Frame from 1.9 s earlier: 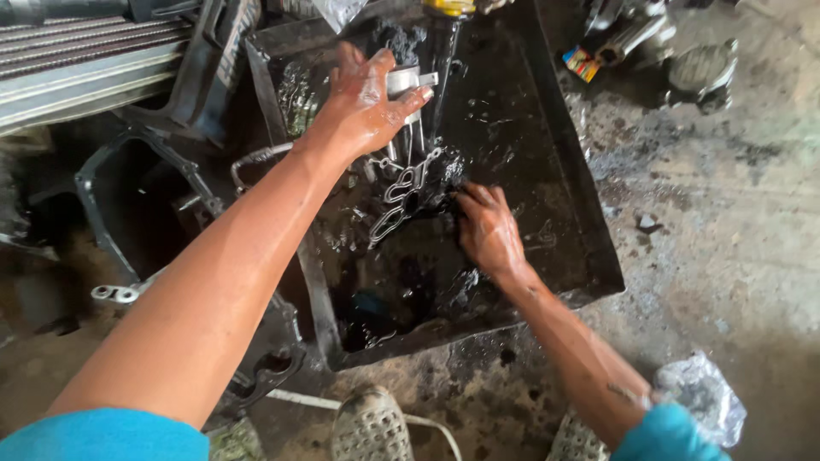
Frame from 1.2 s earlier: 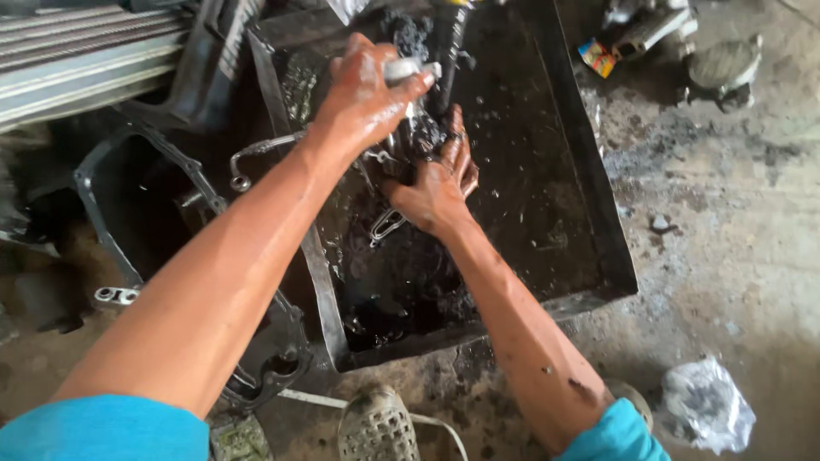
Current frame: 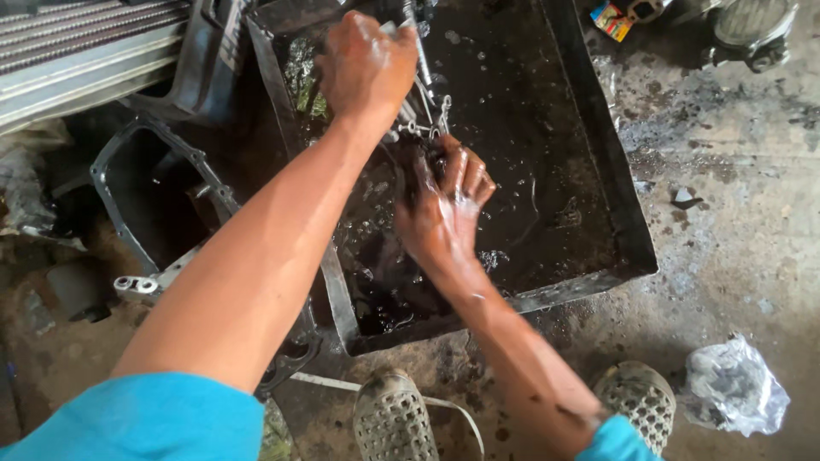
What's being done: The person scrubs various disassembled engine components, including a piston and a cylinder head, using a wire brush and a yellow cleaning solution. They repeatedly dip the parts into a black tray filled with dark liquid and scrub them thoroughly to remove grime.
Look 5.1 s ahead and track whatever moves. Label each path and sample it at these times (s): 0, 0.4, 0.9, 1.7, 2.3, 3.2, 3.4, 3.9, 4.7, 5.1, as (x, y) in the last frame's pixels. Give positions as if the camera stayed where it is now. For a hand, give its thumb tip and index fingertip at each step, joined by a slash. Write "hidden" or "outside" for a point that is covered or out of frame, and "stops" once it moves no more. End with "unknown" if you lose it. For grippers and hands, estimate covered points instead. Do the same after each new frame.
aluminium engine housing with yellow-capped filler neck: (413, 113) (420, 126) (415, 134) (399, 137) (409, 130) (403, 129) (403, 122) (407, 123) (413, 118) (405, 130)
dark steel wool scrubber: (429, 156) (534, 132) (515, 121) stops
flat black piece of sandpaper: hidden (492, 276) (492, 276) (491, 271) (456, 196) (412, 165) (412, 157) hidden hidden hidden
left hand: (408, 33)/(373, 37) (409, 33)/(389, 25) (400, 48)/(373, 85) (371, 63)/(364, 94) (386, 62)/(361, 107) (389, 55)/(375, 91) (390, 56)/(362, 90) (390, 51)/(361, 81) (416, 45)/(394, 45) (399, 60)/(367, 89)
right hand: (401, 190)/(412, 155) (535, 154)/(535, 117) (519, 288)/(539, 244) (518, 277)/(543, 238) (446, 192)/(442, 185) (410, 163)/(413, 159) (409, 162)/(412, 157) (412, 164)/(418, 167) (415, 160)/(421, 163) (413, 163)/(421, 172)

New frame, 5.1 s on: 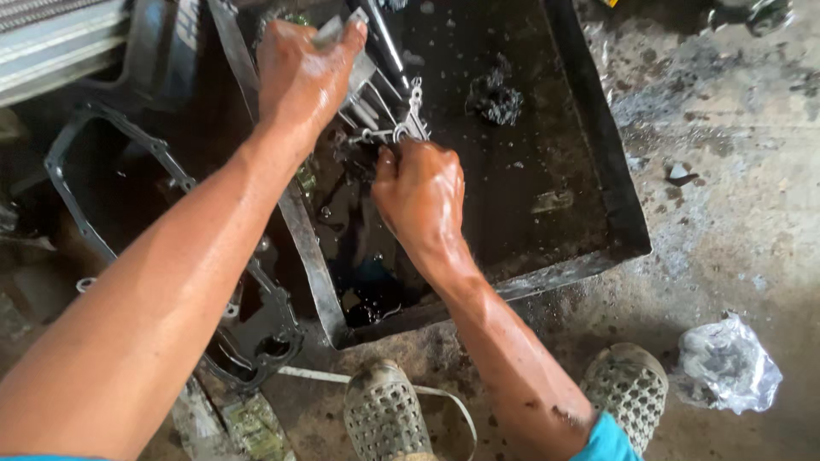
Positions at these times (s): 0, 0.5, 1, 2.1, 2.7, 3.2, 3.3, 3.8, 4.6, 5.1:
aluminium engine housing with yellow-capped filler neck: (378, 109) (379, 107) (380, 104) (381, 113) (390, 116) (399, 104) (402, 105) (400, 109) (403, 106) (395, 109)
flat black piece of sandpaper: hidden hidden hidden hidden (463, 174) (443, 149) (453, 149) (455, 145) (457, 137) (446, 134)
left hand: (365, 26)/(331, 63) (363, 24)/(320, 42) (354, 26)/(330, 75) (354, 25)/(322, 56) (343, 36)/(338, 91) (357, 93)/(345, 96) (357, 99)/(348, 101) (360, 100)/(352, 95) (361, 89)/(355, 92) (354, 103)/(350, 109)
right hand: (387, 148)/(397, 157) (377, 157)/(383, 155) (379, 157)/(381, 156) (376, 150)/(382, 150) (443, 168)/(461, 148) (447, 147)/(454, 153) (443, 139)/(442, 152) (426, 149)/(438, 153) (477, 133)/(454, 157) (447, 133)/(427, 155)

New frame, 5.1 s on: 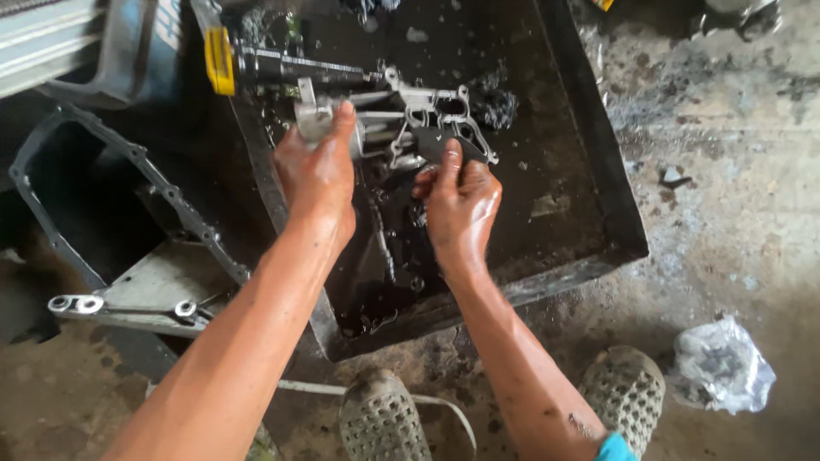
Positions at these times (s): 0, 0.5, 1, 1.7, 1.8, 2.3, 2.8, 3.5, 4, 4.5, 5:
aluminium engine housing with yellow-capped filler neck: (388, 118) (391, 109) (392, 141) (399, 149) (395, 158) (406, 151) (405, 151) (423, 159) (426, 151) (418, 147) (418, 161)
flat black piece of sandpaper: (442, 145) (491, 106) (487, 154) (468, 147) (471, 166) (470, 165) (464, 163) (447, 157) (476, 156) (471, 169) (481, 171)
left hand: (347, 111)/(341, 116) (354, 69)/(350, 96) (393, 67)/(349, 80) (404, 63)/(369, 24) (412, 74)/outside (420, 69)/(383, 21) (432, 65)/(402, 28) (458, 84)/(434, 52) (457, 68)/(423, 10) (442, 58)/(417, 50) (444, 72)/(422, 30)
right hand: (444, 143)/(422, 165) (470, 108)/(472, 121) (474, 165)/(462, 145) (464, 157)/(457, 142) (461, 167)/(454, 152) (464, 169)/(454, 156) (469, 166)/(456, 151) (471, 167)/(458, 150) (457, 170)/(465, 152) (451, 176)/(451, 162) (462, 174)/(467, 166)

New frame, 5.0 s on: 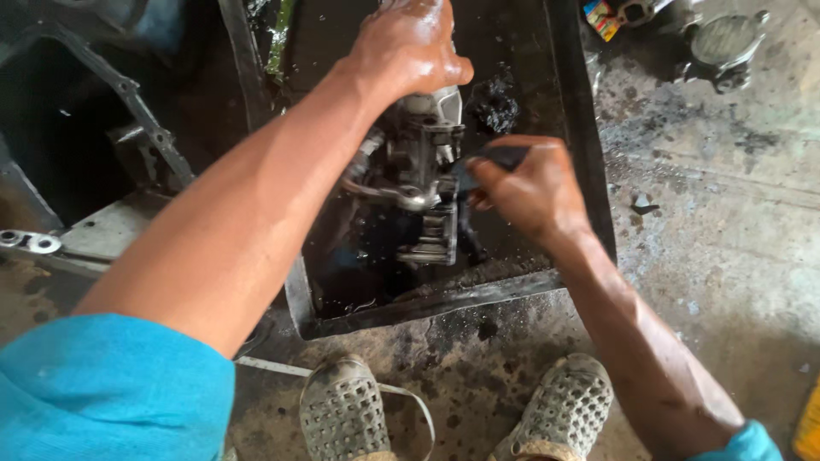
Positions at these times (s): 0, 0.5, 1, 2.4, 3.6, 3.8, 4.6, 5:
flat black piece of sandpaper: (489, 161) (498, 167) (489, 208) (468, 195) (466, 191) (464, 194) (454, 198) (524, 208)
left hand: (463, 71)/(447, 30) (467, 75)/(451, 33) (460, 66)/(437, 35) (461, 68)/(438, 60) (459, 71)/(435, 50) (455, 75)/(432, 41) (463, 65)/(437, 38) (439, 70)/(414, 14)
right hand: (474, 160)/(475, 157) (485, 166)/(483, 174) (481, 213)/(474, 195) (479, 204)/(467, 188) (480, 203)/(470, 194) (478, 212)/(467, 197) (466, 217)/(457, 197) (517, 219)/(527, 192)

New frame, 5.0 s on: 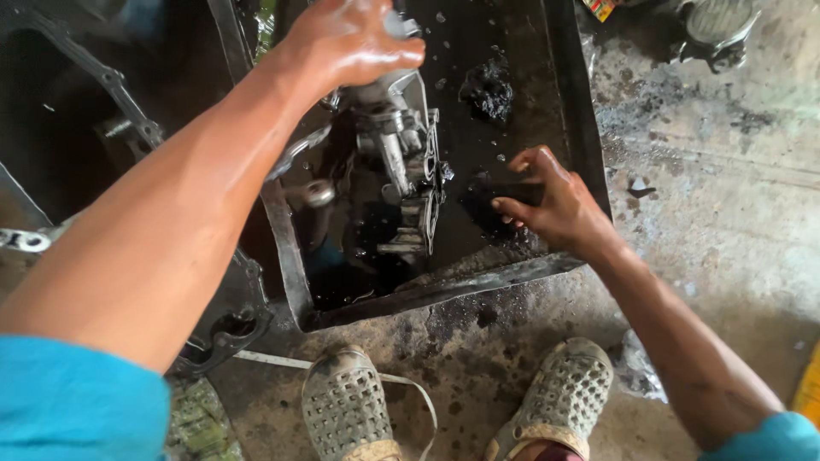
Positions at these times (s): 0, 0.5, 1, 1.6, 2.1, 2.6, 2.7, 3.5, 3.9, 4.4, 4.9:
aluminium engine housing with yellow-capped filler neck: (395, 134) (364, 135) (383, 141) (382, 143) (398, 150) (429, 136) (428, 145) (410, 108) (413, 110) (404, 109) (399, 112)
dark steel wool scrubber: (487, 92) (487, 92) (464, 147) (474, 159) (431, 103) (484, 70) (489, 91) (399, 141) (413, 150) (433, 134) (414, 128)
left hand: (422, 58)/(395, 0) (381, 64)/(353, 45) (390, 46)/(345, 36) (380, 53)/(343, 54) (424, 50)/(392, 24) (436, 62)/(412, 41) (431, 70)/(409, 47) (416, 22)/(390, 34) (409, 36)/(397, 47) (401, 32)/(374, 32) (391, 28)/(374, 50)
right hand: (503, 206)/(513, 180) (460, 124)/(473, 81) (473, 182)/(463, 144) (478, 160)/(475, 131) (450, 111)/(429, 77) (498, 64)/(487, 65) (495, 94)/(489, 83) (416, 165)/(412, 125) (429, 163)/(429, 134) (434, 137)/(444, 121) (415, 128)/(415, 112)

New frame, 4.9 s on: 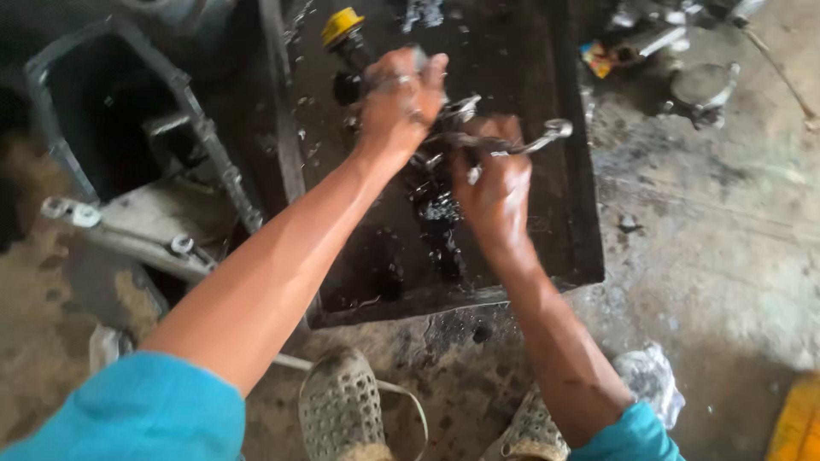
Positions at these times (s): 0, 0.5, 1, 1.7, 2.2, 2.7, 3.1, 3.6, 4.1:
aluminium engine housing with yellow-capped filler neck: (438, 134) (444, 130) (453, 134) (470, 159) (453, 131) (449, 129) (452, 141) (457, 135) (449, 137)
dark steel wool scrubber: (471, 151) (504, 166) (480, 149) (507, 137) (486, 145) (487, 166) (491, 189) (495, 157) (515, 169)
left hand: (442, 62)/(422, 79) (439, 60)/(410, 84) (448, 77)/(420, 83) (484, 97)/(461, 105) (464, 68)/(434, 77) (475, 60)/(442, 82) (478, 66)/(440, 81) (473, 53)/(443, 59) (453, 92)/(433, 70)
right hand: (461, 150)/(464, 137) (495, 168)/(500, 148) (491, 150)/(496, 132) (506, 157)/(501, 134) (488, 162)/(488, 123) (483, 162)/(491, 151) (481, 182)/(498, 167) (492, 144)/(486, 150) (523, 183)/(510, 168)

